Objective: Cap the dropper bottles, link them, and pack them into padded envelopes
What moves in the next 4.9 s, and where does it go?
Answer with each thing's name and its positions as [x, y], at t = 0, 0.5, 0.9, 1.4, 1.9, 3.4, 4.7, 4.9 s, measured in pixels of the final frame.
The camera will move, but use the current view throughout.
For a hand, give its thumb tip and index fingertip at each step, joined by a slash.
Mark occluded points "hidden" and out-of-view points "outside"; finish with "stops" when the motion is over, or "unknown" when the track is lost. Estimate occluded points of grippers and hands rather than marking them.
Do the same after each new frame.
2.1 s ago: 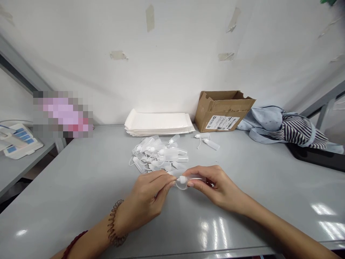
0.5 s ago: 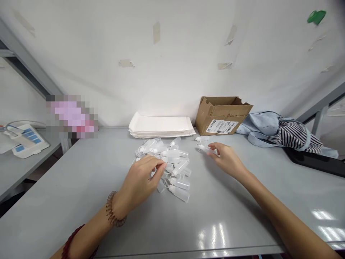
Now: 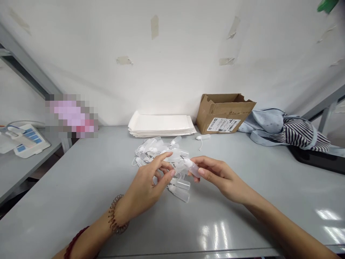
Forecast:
clear dropper bottle with white cap: [192, 168] [198, 162] [192, 166] [189, 171] [189, 172] [188, 177] [183, 178] [183, 178]
clear dropper bottle with white cap: [204, 137] [204, 137] [204, 137] [204, 137] [204, 137] [204, 137] [212, 147] [207, 156]
left hand: [172, 171]/[174, 155] [171, 172]/[172, 173] [166, 169]/[169, 169] [169, 171]/[172, 172] [169, 172]/[172, 173] [173, 176]/[176, 179] [169, 166]/[169, 167] [176, 175]/[177, 163]
right hand: [197, 170]/[186, 166] [204, 163]/[191, 161] [199, 164]/[188, 165] [197, 169]/[187, 171] [196, 171]/[186, 172] [189, 176]/[179, 177] [206, 146]/[203, 142] [201, 158]/[199, 154]

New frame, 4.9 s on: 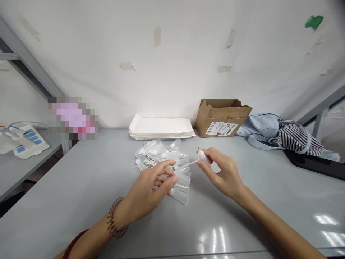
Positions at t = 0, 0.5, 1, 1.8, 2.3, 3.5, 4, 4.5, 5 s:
clear dropper bottle with white cap: [205, 159] [200, 170] [195, 182] [195, 185] [196, 190] [194, 192] [179, 166] stops
left hand: [175, 177]/[177, 166] [177, 181]/[178, 184] [174, 180]/[176, 192] [175, 183]/[180, 191] [177, 189]/[183, 193] [176, 191]/[178, 198] [160, 170]/[162, 174] [147, 163]/[153, 168] [143, 161]/[150, 164]
right hand: [199, 161]/[198, 157] [196, 171]/[191, 164] [192, 187]/[185, 179] [192, 191]/[185, 183] [193, 196]/[188, 192] [188, 195]/[185, 193] [191, 170]/[184, 162] [176, 140]/[173, 133] [166, 133]/[164, 127]

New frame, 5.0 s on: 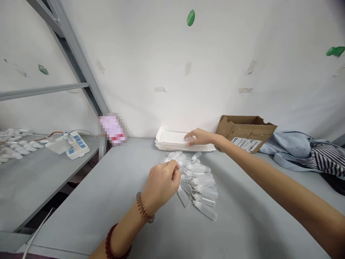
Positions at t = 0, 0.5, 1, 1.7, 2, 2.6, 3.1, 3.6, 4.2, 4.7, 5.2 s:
clear dropper bottle with white cap: [206, 210] [206, 210] [206, 210] [206, 210] [206, 210] [206, 210] [206, 210] [206, 210] [202, 224] [200, 180] [199, 185]
clear dropper bottle with white cap: [207, 191] [207, 191] [207, 191] [207, 191] [207, 191] [205, 188] [201, 176] hidden hidden hidden hidden
white padded envelope: [182, 138] [187, 137] [209, 164] [230, 186] [241, 173] [238, 174] [234, 178] [235, 190] [235, 177] [233, 184] [233, 186]
left hand: [173, 171]/[178, 174] [168, 155]/[174, 167] [184, 168]/[186, 163] [204, 185]/[205, 191] [201, 197]/[202, 198] [200, 191]/[203, 187] [198, 181]/[198, 175] [205, 192]/[214, 195] [189, 219]/[191, 225] [199, 192]/[198, 191] [189, 186]/[194, 185]
right hand: [188, 145]/[185, 140] [196, 140]/[190, 138] [227, 172]/[219, 161] [227, 189]/[220, 164] [245, 181]/[232, 166] [236, 179]/[226, 165] [231, 183]/[222, 169] [226, 193]/[213, 176] [232, 185]/[223, 164] [229, 190]/[218, 170] [228, 191]/[216, 172]

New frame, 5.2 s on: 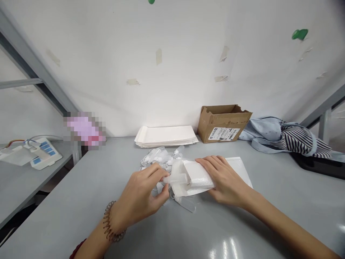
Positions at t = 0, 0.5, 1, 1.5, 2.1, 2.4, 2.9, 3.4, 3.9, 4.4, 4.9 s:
white padded envelope: [210, 176] [210, 177] [210, 184] [218, 164] [216, 169] [215, 172] [213, 178] [214, 180] [214, 178] [212, 184] [211, 184]
clear dropper bottle with white cap: hidden hidden hidden hidden [189, 200] [167, 176] [179, 180] [181, 180] [183, 180] hidden hidden
left hand: [164, 183]/[169, 180] [168, 183]/[175, 180] [177, 193]/[189, 182] [176, 196]/[183, 196] [186, 206]/[193, 198] [172, 178]/[175, 170] [177, 186]/[178, 176] [176, 191]/[190, 185] [175, 185]/[183, 187] [182, 205]/[187, 221] [179, 180]/[172, 199]
right hand: [206, 181]/[194, 164] [206, 183]/[192, 165] [203, 191]/[188, 173] [216, 171]/[206, 153] [212, 176]/[201, 157] [210, 178]/[199, 161] [207, 186]/[194, 166] [205, 189]/[192, 168] [206, 186]/[194, 166] [204, 195]/[189, 174] [201, 190]/[188, 170]

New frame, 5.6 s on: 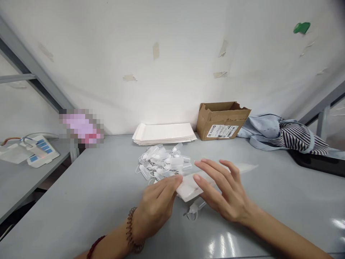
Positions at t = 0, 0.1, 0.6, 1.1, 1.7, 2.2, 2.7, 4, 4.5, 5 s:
white padded envelope: [211, 178] [225, 178] [207, 167] [226, 152] [223, 147] stops
white padded envelope: [164, 132] [164, 132] [164, 132] [164, 132] [164, 132] [164, 132] [162, 131] [191, 159] [206, 174] [217, 157]
left hand: [175, 188]/[187, 182] [177, 187]/[187, 184] [186, 190]/[185, 206] [175, 172]/[179, 164] [170, 166]/[173, 161] [163, 165]/[168, 160] [162, 167]/[167, 162] [168, 174]/[171, 165] [183, 184]/[181, 193] [189, 214]/[185, 215]
right hand: [202, 187]/[192, 181] [198, 189]/[188, 188] [190, 196]/[179, 189] [214, 153]/[199, 149] [200, 161]/[198, 147] [180, 136]/[178, 135] [183, 134]/[182, 137] [196, 174]/[192, 151] [204, 179]/[189, 159] [217, 160]/[203, 149]

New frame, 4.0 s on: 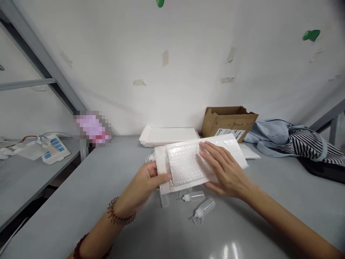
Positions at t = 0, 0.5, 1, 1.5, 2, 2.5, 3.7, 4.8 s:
white padded envelope: [199, 163] [214, 178] [225, 162] [227, 162] [216, 179] [217, 176] [219, 175] [213, 181]
clear dropper bottle with white cap: [205, 209] [205, 209] [209, 210] [195, 187] hidden hidden hidden hidden
clear dropper bottle with white cap: [194, 196] [194, 196] [194, 196] [194, 196] [194, 196] [194, 196] [184, 184] hidden
left hand: [175, 176]/[178, 168] [189, 187]/[187, 196] [195, 218]/[191, 219] [184, 202]/[182, 207] [181, 191]/[181, 200] [183, 191]/[193, 198] [173, 190]/[174, 194] [186, 202]/[196, 210]
right hand: [202, 178]/[199, 155] [210, 183]/[196, 162] [223, 164]/[209, 153] [225, 165]/[207, 156] [210, 183]/[192, 176] [214, 179]/[198, 168] [215, 178]/[200, 165] [208, 186]/[192, 175]

